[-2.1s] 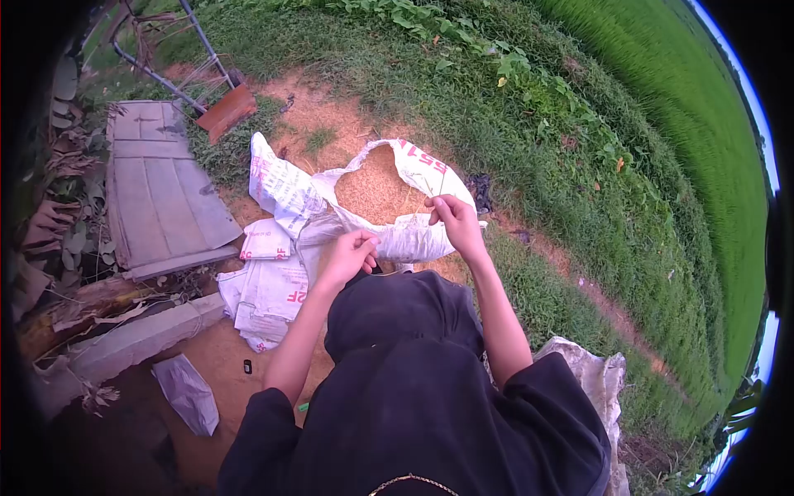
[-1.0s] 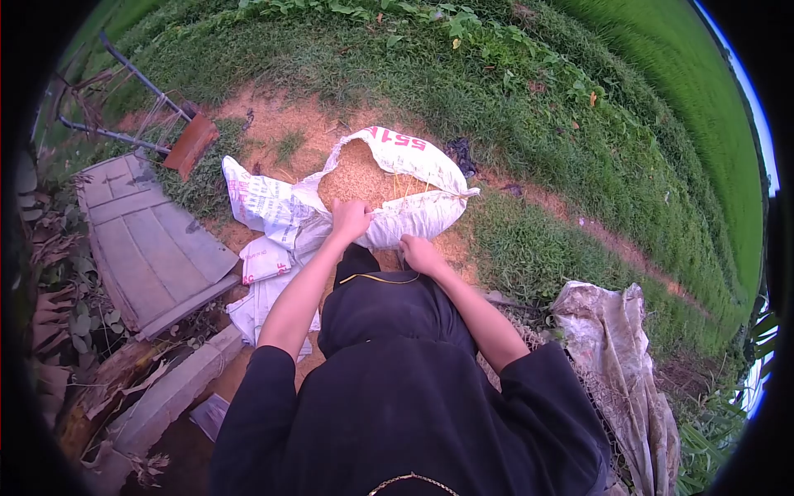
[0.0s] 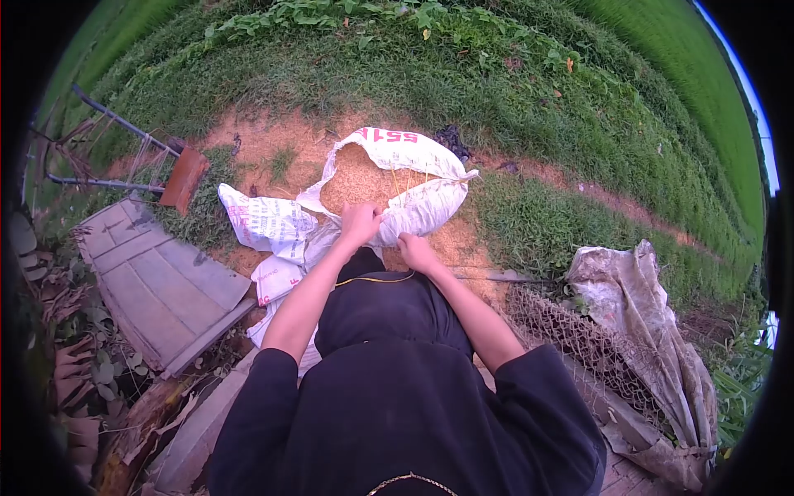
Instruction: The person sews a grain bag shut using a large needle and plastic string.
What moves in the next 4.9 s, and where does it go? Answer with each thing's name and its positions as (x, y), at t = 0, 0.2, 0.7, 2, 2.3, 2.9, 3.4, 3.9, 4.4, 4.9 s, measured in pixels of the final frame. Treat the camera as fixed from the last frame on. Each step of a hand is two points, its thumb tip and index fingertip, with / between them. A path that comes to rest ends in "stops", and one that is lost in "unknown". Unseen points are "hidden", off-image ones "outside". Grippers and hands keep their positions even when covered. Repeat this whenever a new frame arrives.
yellow plastic string: (383, 278) (379, 275) (391, 188) (370, 220) (386, 235) (372, 201) (381, 194) (380, 186) (383, 190) (386, 182)
large sewing needle: (380, 213) (382, 212) hidden (365, 171) (363, 167) (373, 147) (389, 130) (382, 113) hidden hidden
left hand: (383, 217)/(377, 218) (382, 212)/(376, 217) (359, 177)/(356, 180) (365, 174)/(363, 176) (364, 163)/(362, 165) (373, 148)/(371, 158) (364, 164)/(361, 175) (365, 163)/(364, 172) (376, 175)/(378, 173) (356, 162)/(349, 165)
right hand: (397, 239)/(399, 243) (390, 234)/(391, 237) (398, 221)/(398, 211) (372, 168)/(372, 161) (372, 167)/(372, 161) (369, 146)/(372, 150) (385, 121)/(384, 127) (380, 105)/(380, 110) (385, 119)/(381, 127) (402, 117)/(395, 126)

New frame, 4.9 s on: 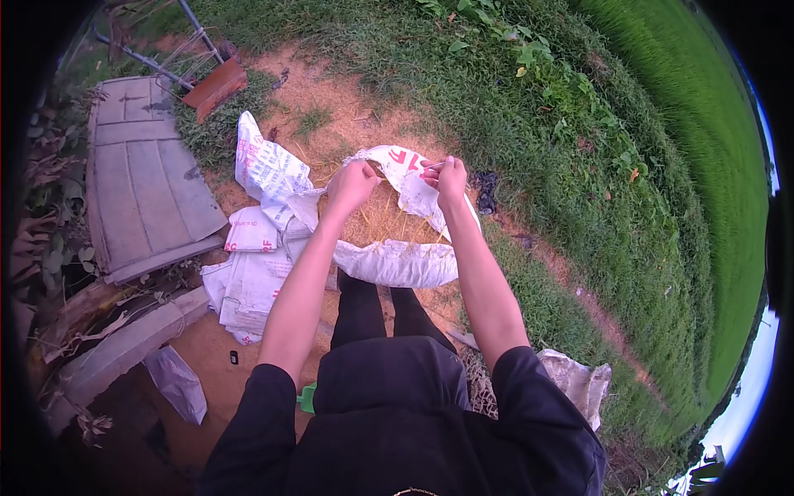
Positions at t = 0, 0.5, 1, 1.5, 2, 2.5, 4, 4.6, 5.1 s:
white grain sack marked 551F: (398, 218) (398, 219) (395, 220) (394, 221) (395, 220) (400, 224) (383, 227) (386, 225) (390, 227)
yellow plastic string: (397, 216) (399, 215) (407, 216) (410, 224) (412, 223) (405, 221) (378, 221) (374, 245) (390, 231)
large sewing needle: hidden hidden hidden hidden hidden hidden (356, 250) (367, 262) (348, 230)
left hand: (377, 180)/(368, 178) (389, 168)/(372, 176) (381, 183)/(372, 186) (391, 187)/(384, 185) (404, 187)/(401, 187) (402, 194)/(389, 201) (359, 257)/(358, 257) (366, 272)/(367, 272) (350, 232)/(346, 229)
right hand: (451, 155)/(439, 160) (439, 155)/(422, 163) (463, 172)/(446, 176) (462, 211)/(445, 209) (464, 202)/(445, 198) (460, 200)/(441, 198) (407, 207)/(401, 204) (373, 241)/(372, 244) (391, 255)/(391, 256)

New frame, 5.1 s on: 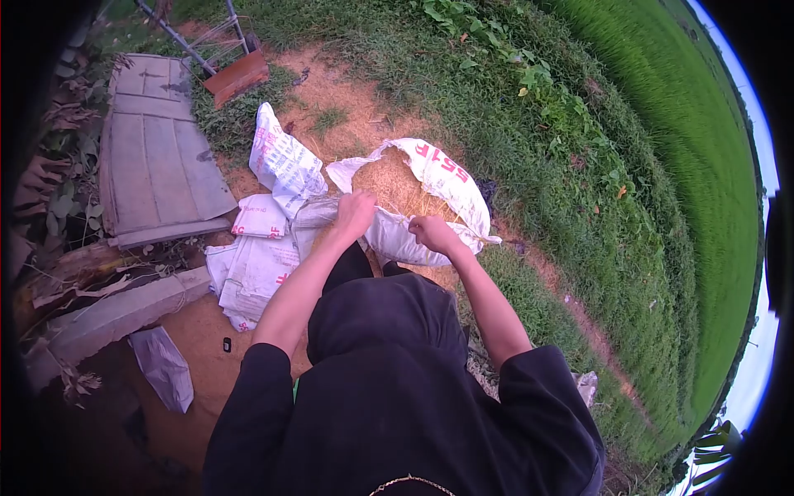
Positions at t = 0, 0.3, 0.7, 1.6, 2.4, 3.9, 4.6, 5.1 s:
yellow plastic string: (413, 210) (416, 207) (416, 208) (412, 204) (419, 206) (408, 200) (395, 192) (401, 172)
large sewing needle: (375, 206) (375, 202) (374, 203) (372, 210) (375, 204) (365, 189) (384, 154) (418, 108)
left hand: (377, 208)/(373, 205) (375, 204)/(372, 202) (375, 207)/(371, 205) (374, 211)/(370, 209) (376, 205)/(371, 205) (371, 189)/(367, 190) (389, 159)/(386, 162) (422, 109)/(419, 112)
right hand: (413, 231)/(412, 232) (411, 236)/(410, 235) (408, 240)/(408, 240) (390, 237)/(392, 241) (411, 242)/(411, 245) (387, 225)/(389, 222) (391, 221)/(391, 219) (389, 202)/(394, 197)

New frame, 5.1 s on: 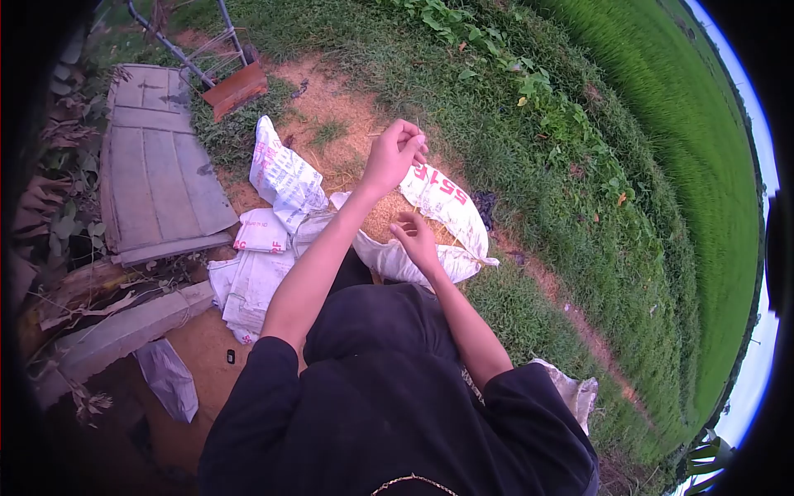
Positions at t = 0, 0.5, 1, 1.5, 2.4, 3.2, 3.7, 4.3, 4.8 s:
white grain sack marked 551F: (414, 227) (411, 224) (413, 223) (416, 223) (418, 227) (417, 225) (415, 226) (404, 210) (411, 213)
yellow plastic string: (399, 202) (421, 221) (423, 221) (409, 214) (408, 209) (399, 208) (395, 210) (397, 194) (403, 210)
large sewing needle: (416, 136) hidden hidden hidden (372, 223) (371, 205) (371, 196) (369, 211) (383, 206)
left hand: (420, 138)/(417, 140) (392, 224)/(384, 225) (391, 239)/(379, 246) (375, 235)/(379, 225) (376, 225)/(377, 223) (375, 202)/(375, 202) (375, 198)/(375, 199) (372, 211)/(373, 213) (386, 207)/(387, 210)
right hand: (389, 227)/(393, 221) (478, 199)/(464, 202) (464, 203)/(468, 203) (400, 213)/(407, 221) (399, 213)/(401, 222) (400, 212)/(401, 221) (396, 220)/(398, 224) (422, 152)/(428, 155) (412, 157)/(419, 167)

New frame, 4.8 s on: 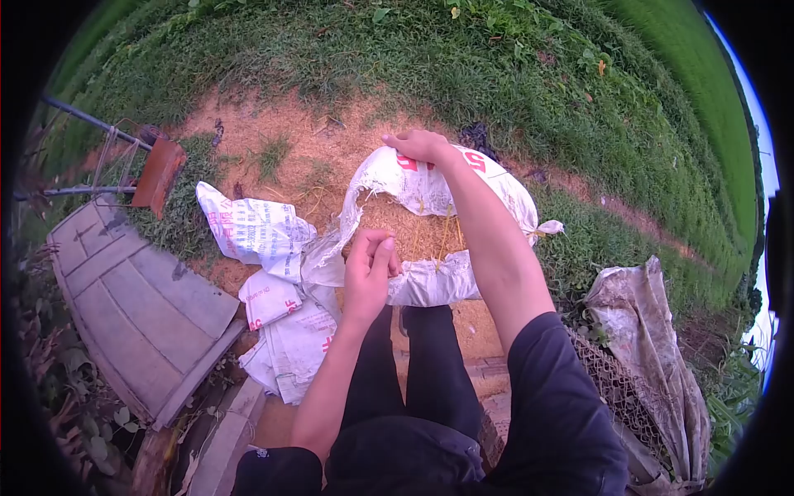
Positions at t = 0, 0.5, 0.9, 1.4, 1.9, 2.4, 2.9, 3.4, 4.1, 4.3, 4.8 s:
white grain sack marked 551F: (428, 226) (434, 224) (437, 220) (456, 231) (460, 242) (468, 266) (474, 261) (474, 243) stops
yellow plastic string: (416, 229) (427, 234) (430, 221) (445, 217) (444, 238) (438, 249) (458, 253) (490, 230) (476, 237) stops
large sewing needle: (386, 239) (348, 196) (331, 219) (355, 204) (345, 191) (357, 218) hidden hidden hidden hidden hidden
left hand: (391, 239)/(394, 240) (351, 193)/(355, 193) (334, 214)/(337, 215) (357, 204)/(359, 203) (347, 187)/(349, 186) (363, 220)/(363, 220) (479, 234)/(472, 223) (490, 216)/(477, 221) (483, 249)/(476, 251) (486, 254)/(480, 254) (481, 248)/(473, 245)
right hand: (381, 139)/(395, 145) (385, 155)/(392, 155) (410, 152)/(420, 150) (438, 223)/(447, 230) (445, 257)/(447, 266) (428, 273)/(432, 275) (442, 275)/(444, 273) (510, 261)/(511, 257) (492, 241)/(496, 231) (481, 239)/(483, 240) (483, 241)/(484, 241)

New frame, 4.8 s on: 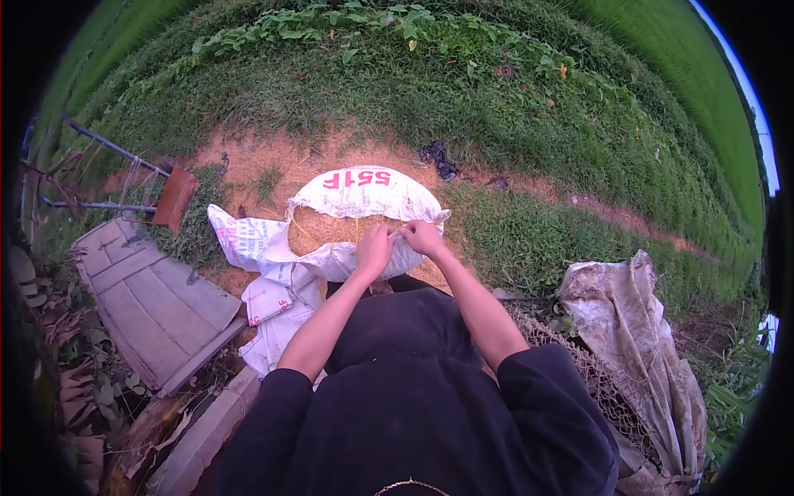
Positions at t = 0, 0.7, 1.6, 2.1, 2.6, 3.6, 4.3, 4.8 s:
yellow plastic string: (391, 228) (395, 228) (360, 230) (360, 228) (362, 226) (358, 222) (369, 238) (371, 229)
left hand: (394, 235)/(389, 233) (390, 215)/(385, 211) (386, 246)/(383, 247) (392, 261)/(390, 263) (389, 257)/(388, 257) (353, 248)/(352, 248) (346, 280)/(354, 266) outside
right hand: (401, 231)/(405, 232) (392, 248)/(398, 249) (392, 250)/(393, 200) (392, 238)/(390, 205) (384, 234)/(391, 237) (385, 236)/(391, 238) (369, 245)/(368, 254) (369, 240)/(372, 249)

